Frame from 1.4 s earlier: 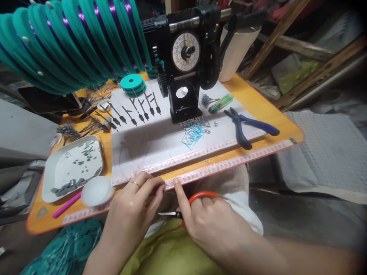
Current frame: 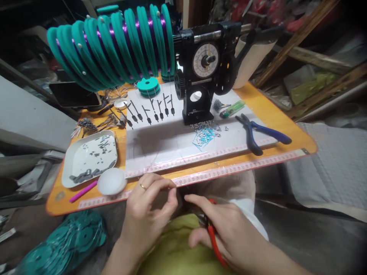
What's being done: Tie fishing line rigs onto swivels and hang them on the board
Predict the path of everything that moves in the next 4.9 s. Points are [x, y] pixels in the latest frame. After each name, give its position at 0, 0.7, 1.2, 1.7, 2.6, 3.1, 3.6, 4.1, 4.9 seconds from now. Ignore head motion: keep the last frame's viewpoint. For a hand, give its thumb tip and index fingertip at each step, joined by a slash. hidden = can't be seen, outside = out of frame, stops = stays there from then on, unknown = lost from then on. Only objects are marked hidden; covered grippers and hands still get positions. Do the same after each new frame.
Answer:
red-handled scissors: [211, 228] [199, 232] [203, 220] [206, 227] [196, 241] [220, 239] [206, 209] [208, 213] [197, 206]
thin fishing line: [179, 191] [179, 200] hidden hidden [165, 206] [169, 194] [185, 190] [187, 182] [177, 182]
left hand: [170, 189]/[175, 190] [168, 199]/[174, 203] [123, 215]/[120, 215] [112, 198]/[109, 201] [149, 237]/[150, 248] [187, 229]/[189, 231] [179, 193]/[185, 189] [180, 179]/[183, 182] [168, 185]/[172, 183]
right hand: [183, 227]/[185, 198] [179, 221]/[182, 225] [184, 210]/[182, 180] [189, 215]/[186, 189] [163, 241]/[162, 236] [190, 229]/[189, 237] [201, 196]/[186, 189] [201, 201]/[191, 183] [190, 202]/[185, 180]

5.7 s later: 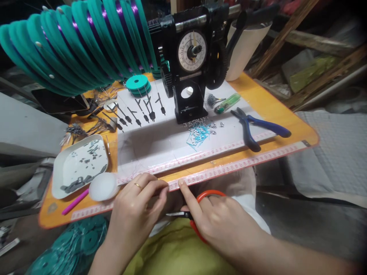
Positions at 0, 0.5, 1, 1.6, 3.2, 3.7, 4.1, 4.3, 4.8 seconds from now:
red-handled scissors: [196, 209] [195, 209] [197, 210] [194, 230] hidden [309, 185] [275, 114] stops
thin fishing line: [173, 185] [173, 184] [174, 185] [173, 203] hidden hidden hidden hidden hidden
left hand: [163, 189]/[168, 188] [162, 189]/[167, 189] [164, 187]/[167, 190] [163, 203]/[167, 207] outside/[248, 247] [218, 246]/[210, 218] [166, 205]/[165, 189] [173, 212]/[181, 200] [141, 213]/[133, 203]
right hand: [192, 205]/[183, 183] [204, 210]/[182, 185] [203, 208]/[183, 185] [170, 231]/[176, 225] unknown

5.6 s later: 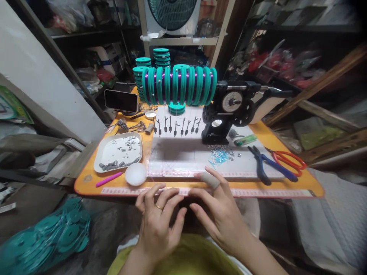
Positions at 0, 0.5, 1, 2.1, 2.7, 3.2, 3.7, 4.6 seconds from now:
small swivel with blue sleeve: hidden hidden hidden [224, 186] hidden hidden hidden [220, 197]
left hand: [181, 206]/[185, 195] [189, 201]/[192, 195] [205, 204]/[210, 211] [220, 187]/[225, 193] [220, 193]/[225, 199] [225, 207]/[235, 209] [203, 195]/[207, 198] [214, 200]/[219, 202]
right hand: [196, 200]/[192, 191] [216, 203]/[212, 195] [221, 178]/[219, 167] [226, 190]/[227, 183] [266, 170]/[268, 170] [186, 40]/[189, 53] [225, 120]/[226, 122] [222, 195]/[220, 197]

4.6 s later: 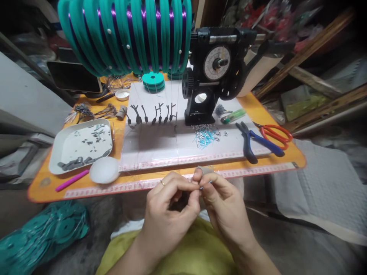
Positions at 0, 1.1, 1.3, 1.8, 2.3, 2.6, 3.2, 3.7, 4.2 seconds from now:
small swivel with blue sleeve: [201, 187] [199, 188] [199, 189] [198, 191] [199, 186] [197, 188] [196, 193] [196, 194] [205, 192]
left hand: [194, 191]/[199, 194] [193, 193]/[197, 198] [193, 193]/[198, 196] [193, 195]/[199, 198] [193, 194]/[204, 188] [186, 188]/[193, 192] [191, 192]/[196, 200] [189, 193]/[193, 198] [190, 192]/[203, 191]
right hand: [202, 184]/[200, 187] [201, 186]/[200, 188] [201, 187]/[200, 190] [200, 189]/[199, 190] [199, 187]/[199, 191] [202, 186]/[203, 190] [196, 195]/[200, 199] [196, 195]/[197, 195] [204, 191]/[203, 187]

